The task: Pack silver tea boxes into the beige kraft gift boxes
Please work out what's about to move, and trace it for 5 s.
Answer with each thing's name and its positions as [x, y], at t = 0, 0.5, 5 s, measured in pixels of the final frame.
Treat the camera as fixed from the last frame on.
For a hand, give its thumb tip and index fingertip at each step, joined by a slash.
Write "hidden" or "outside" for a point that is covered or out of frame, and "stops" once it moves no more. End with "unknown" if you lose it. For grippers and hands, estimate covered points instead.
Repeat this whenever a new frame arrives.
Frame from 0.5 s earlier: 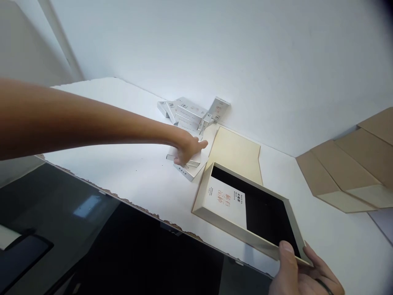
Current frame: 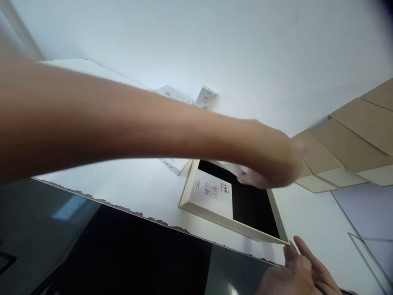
beige kraft gift box: [235, 202] [235, 202] [188, 187]
silver tea box: [206, 177] [249, 213] hidden

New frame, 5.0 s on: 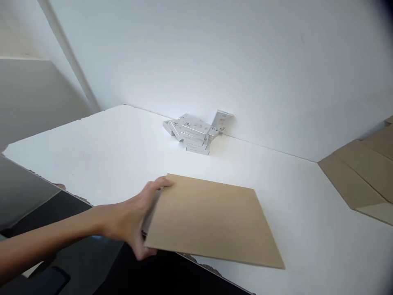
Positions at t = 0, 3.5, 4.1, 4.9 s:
beige kraft gift box: [212, 220] [119, 136] stops
pair of silver tea boxes: hidden [215, 197] [170, 182] [163, 179]
pair of silver tea boxes: hidden [197, 145] [197, 145] [205, 155]
left hand: [147, 256]/[168, 185] [225, 220]/[230, 173] [154, 192]/[184, 175] unknown

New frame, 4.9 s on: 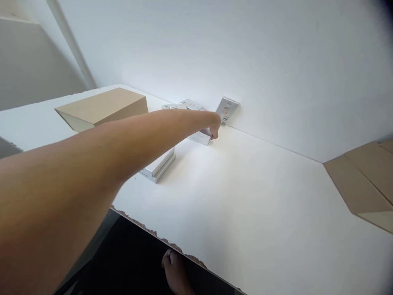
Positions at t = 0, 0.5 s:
pair of silver tea boxes: [203, 141] [209, 149]

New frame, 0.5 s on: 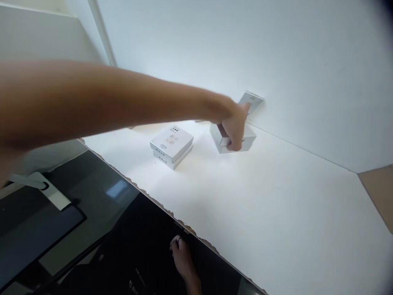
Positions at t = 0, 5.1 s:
pair of silver tea boxes: [232, 138] [174, 131]
left hand: [236, 147]/[243, 114] [225, 105]/[214, 109]

